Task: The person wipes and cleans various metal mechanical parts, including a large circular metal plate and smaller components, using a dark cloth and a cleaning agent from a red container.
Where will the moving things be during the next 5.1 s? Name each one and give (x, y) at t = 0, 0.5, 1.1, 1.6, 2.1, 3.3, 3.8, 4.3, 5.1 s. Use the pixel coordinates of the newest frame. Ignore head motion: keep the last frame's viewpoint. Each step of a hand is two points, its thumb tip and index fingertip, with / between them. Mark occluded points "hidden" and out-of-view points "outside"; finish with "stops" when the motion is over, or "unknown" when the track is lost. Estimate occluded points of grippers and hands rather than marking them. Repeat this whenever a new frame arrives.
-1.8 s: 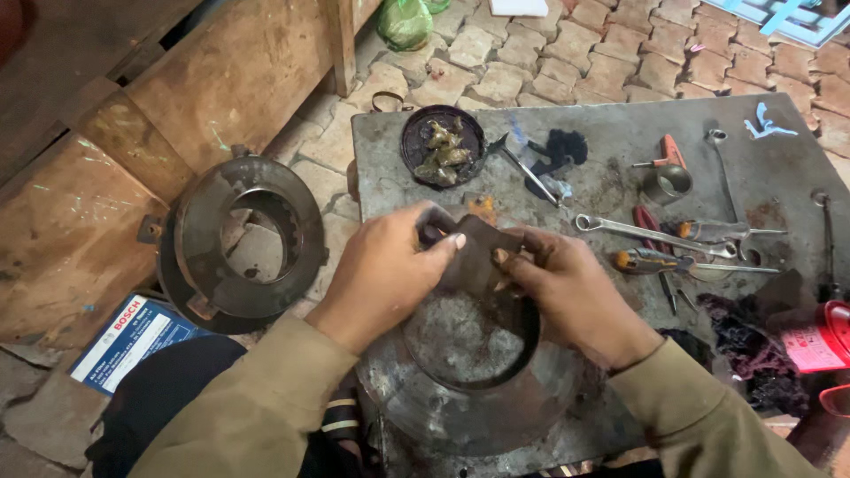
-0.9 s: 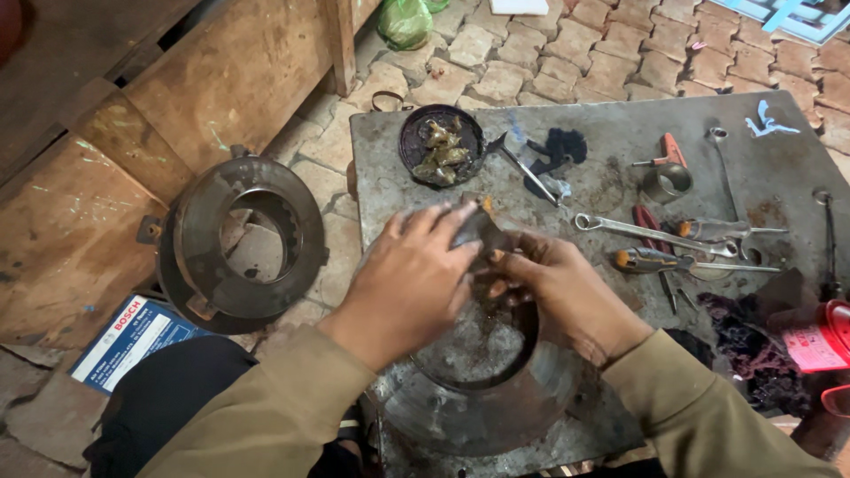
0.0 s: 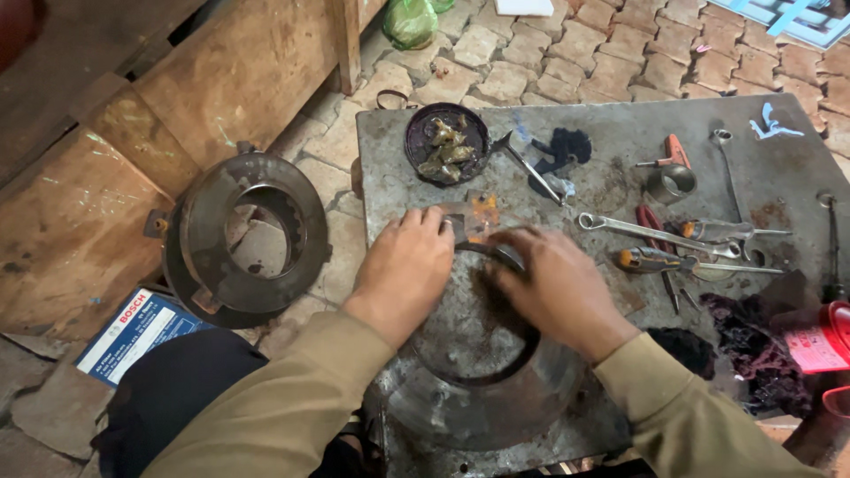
dark square of sandpaper: (462, 232) (450, 228) (502, 248) hidden hidden hidden hidden (417, 229) (442, 220)
left hand: (432, 255)/(438, 236) (446, 262)/(447, 231) (491, 276)/(497, 246) (467, 277)/(466, 246) (505, 283)/(506, 256) (501, 257)/(496, 227) (453, 236)/(452, 235) (417, 265)/(417, 248) (446, 242)/(446, 237)
right hand: (492, 272)/(493, 239) (516, 281)/(535, 221) (518, 289)/(538, 232) (519, 286)/(540, 232) (521, 284)/(535, 232) (516, 281)/(535, 225) (522, 288)/(541, 225) (521, 286)/(542, 227) (516, 282)/(539, 225)

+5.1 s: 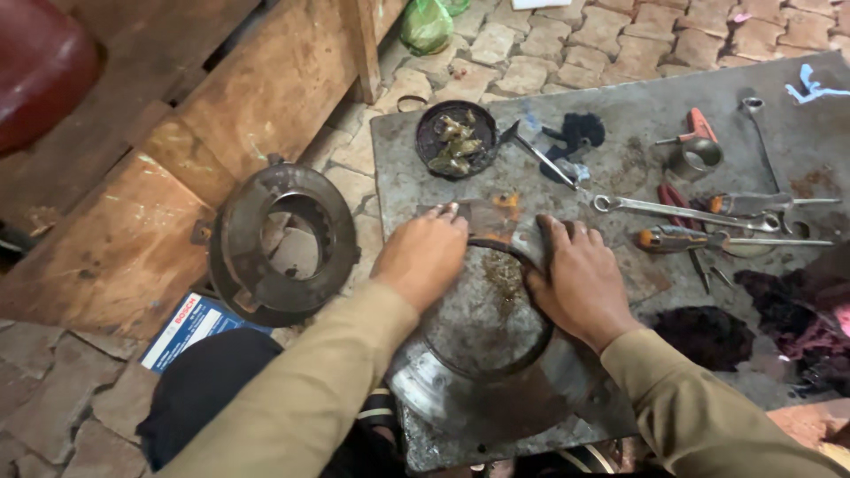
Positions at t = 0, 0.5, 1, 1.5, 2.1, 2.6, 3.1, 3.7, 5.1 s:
dark square of sandpaper: (449, 212) (434, 211) (503, 249) (606, 242) hidden hidden (608, 244) stops
metal engine valve: (542, 157) (542, 157) (542, 157) (542, 157) (522, 143) (513, 147) (463, 241) (464, 228) (521, 196)
left hand: (455, 233)/(456, 230) (442, 203)/(438, 189) (485, 224)/(486, 203) (465, 183)/(471, 171) (421, 167)/(420, 158) (422, 182)/(421, 176) (441, 265)/(416, 230) (443, 263)/(423, 227) (370, 153)/(352, 111)
right hand: (528, 271)/(549, 213) (508, 253)/(531, 196) (536, 245)/(541, 245) (619, 215)/(632, 201) (535, 161)/(544, 152) (534, 169)/(542, 160) (488, 269)/(471, 207) (482, 241)/(474, 198) (528, 223)/(535, 194)

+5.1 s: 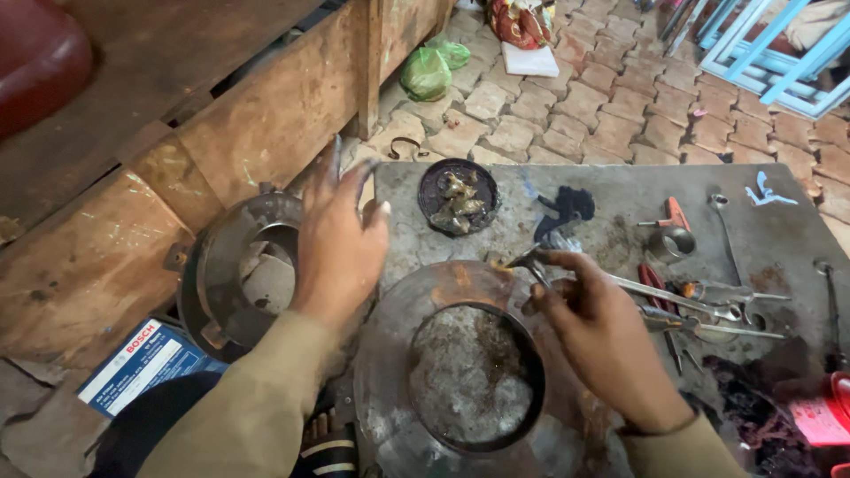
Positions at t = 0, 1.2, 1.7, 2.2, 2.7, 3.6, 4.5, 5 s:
metal engine valve: (537, 270) (575, 288) (503, 222) (468, 231) (475, 236) (535, 257) (532, 257) (512, 260)
dark purple rag: (695, 406) (695, 406) (695, 406) (635, 358) (503, 310) (524, 308) (543, 302) (569, 289)
left hand: (385, 206)/(371, 163) (499, 305)/(488, 249) (487, 242)/(489, 244) (465, 226)/(498, 243) (471, 255)/(501, 274) (500, 260)/(521, 274) (497, 258)/(520, 263) (490, 257)/(513, 253)
right hand: (536, 293)/(540, 263) (528, 288)/(522, 285) (657, 363)/(667, 322) (665, 383)/(668, 352) (506, 314)/(523, 289) (525, 299)/(540, 288) (532, 296)/(526, 271) (564, 279)/(553, 258)

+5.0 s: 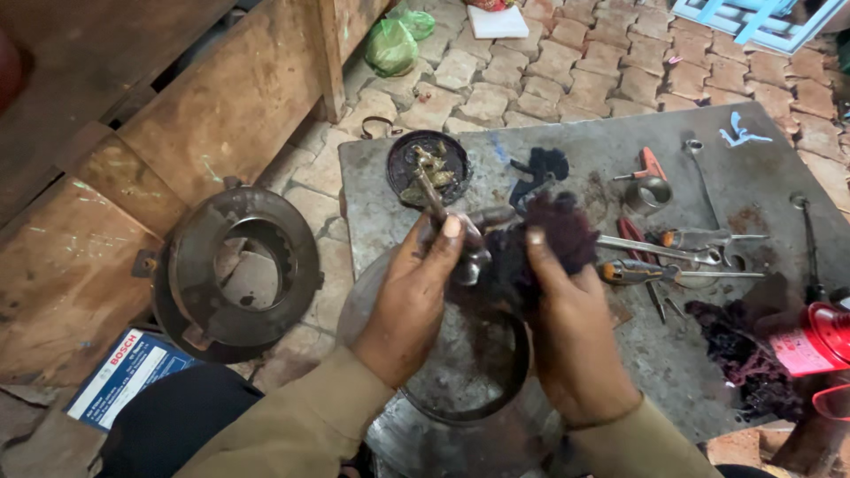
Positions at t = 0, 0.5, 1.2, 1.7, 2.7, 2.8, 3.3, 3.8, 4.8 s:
metal engine valve: (445, 222) (440, 225) (430, 228) (428, 227) (438, 236) (440, 222) (471, 242) (459, 254) (415, 272)
dark purple rag: (538, 250) (514, 250) (555, 218) (497, 236) (525, 253) (484, 294) (480, 337) (490, 318) (482, 266)
left hand: (452, 226)/(478, 219) (462, 233)/(479, 239) (450, 227)/(468, 247) (449, 228)/(478, 242) (453, 238)/(486, 224) (453, 231)/(491, 217) (482, 253)/(504, 258) (476, 248)/(510, 217) (368, 196)/(380, 285)
right hand: (534, 240)/(522, 220) (503, 252)/(502, 229) (525, 245)/(522, 219) (502, 279)/(494, 230) (528, 243)/(511, 232) (502, 270)/(484, 262) (479, 279)/(470, 268) (479, 291)/(464, 274) (472, 275)/(463, 244)

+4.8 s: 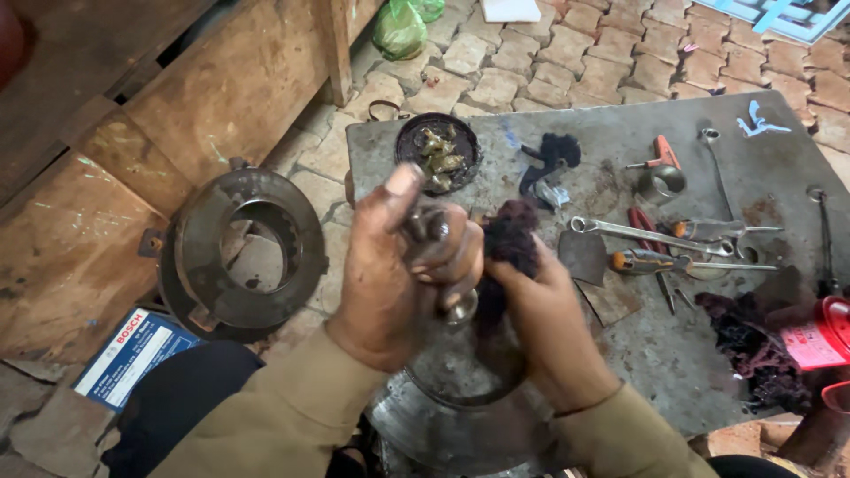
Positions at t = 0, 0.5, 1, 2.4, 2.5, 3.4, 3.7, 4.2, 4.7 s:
metal engine valve: (440, 255) (440, 259) (475, 301) (388, 254) (361, 249) (480, 271) (515, 295) (518, 275) (518, 266)
dark purple rag: (507, 252) (471, 315) (505, 244) (511, 291) (553, 289) (616, 320) stops
left hand: (396, 175)/(403, 267) (443, 220)/(424, 270) (488, 254)/(476, 311) (330, 150)/(341, 220) (289, 148)/(305, 215) (505, 267)/(499, 301) (587, 391)/(545, 361) (401, 151)/(393, 148) (420, 283)/(391, 243)
right hand: (490, 263)/(481, 231) (469, 307)/(445, 279) (499, 260)/(484, 241) (481, 324)/(487, 281) (535, 319)/(539, 270) (475, 325)/(474, 316) (517, 305)/(499, 271) (527, 284)/(531, 228) (511, 266)/(515, 236)

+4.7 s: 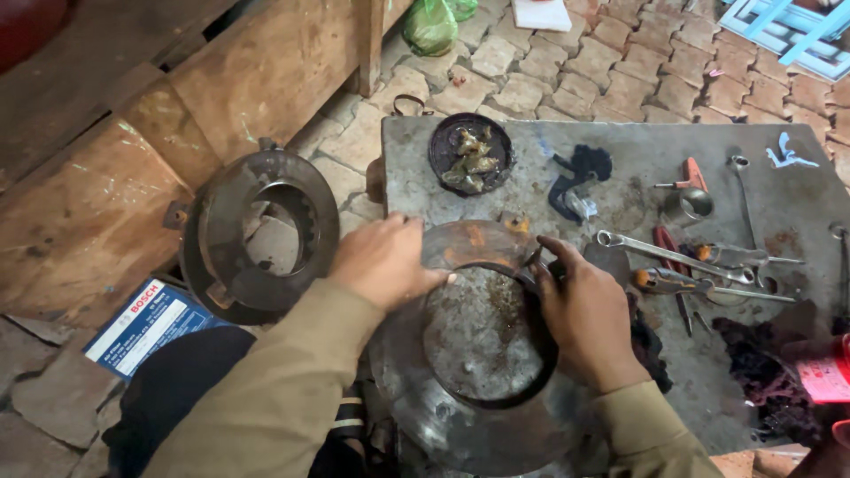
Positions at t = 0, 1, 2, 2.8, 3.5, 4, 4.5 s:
metal engine valve: (543, 270) (533, 260) (573, 206) (652, 271) (690, 312) (682, 327) hidden
left hand: (444, 279)/(416, 235) (450, 280)/(427, 235) (452, 281)/(426, 230) (508, 218)/(487, 194) (508, 215)/(485, 195) (509, 221)/(487, 188) (504, 229)/(487, 199)
right hand: (537, 269)/(542, 239) (526, 264)/(523, 233) (558, 209)/(559, 186) (623, 270)/(615, 242) (699, 314)/(701, 307) (690, 306)/(695, 299) (607, 259)/(604, 222)

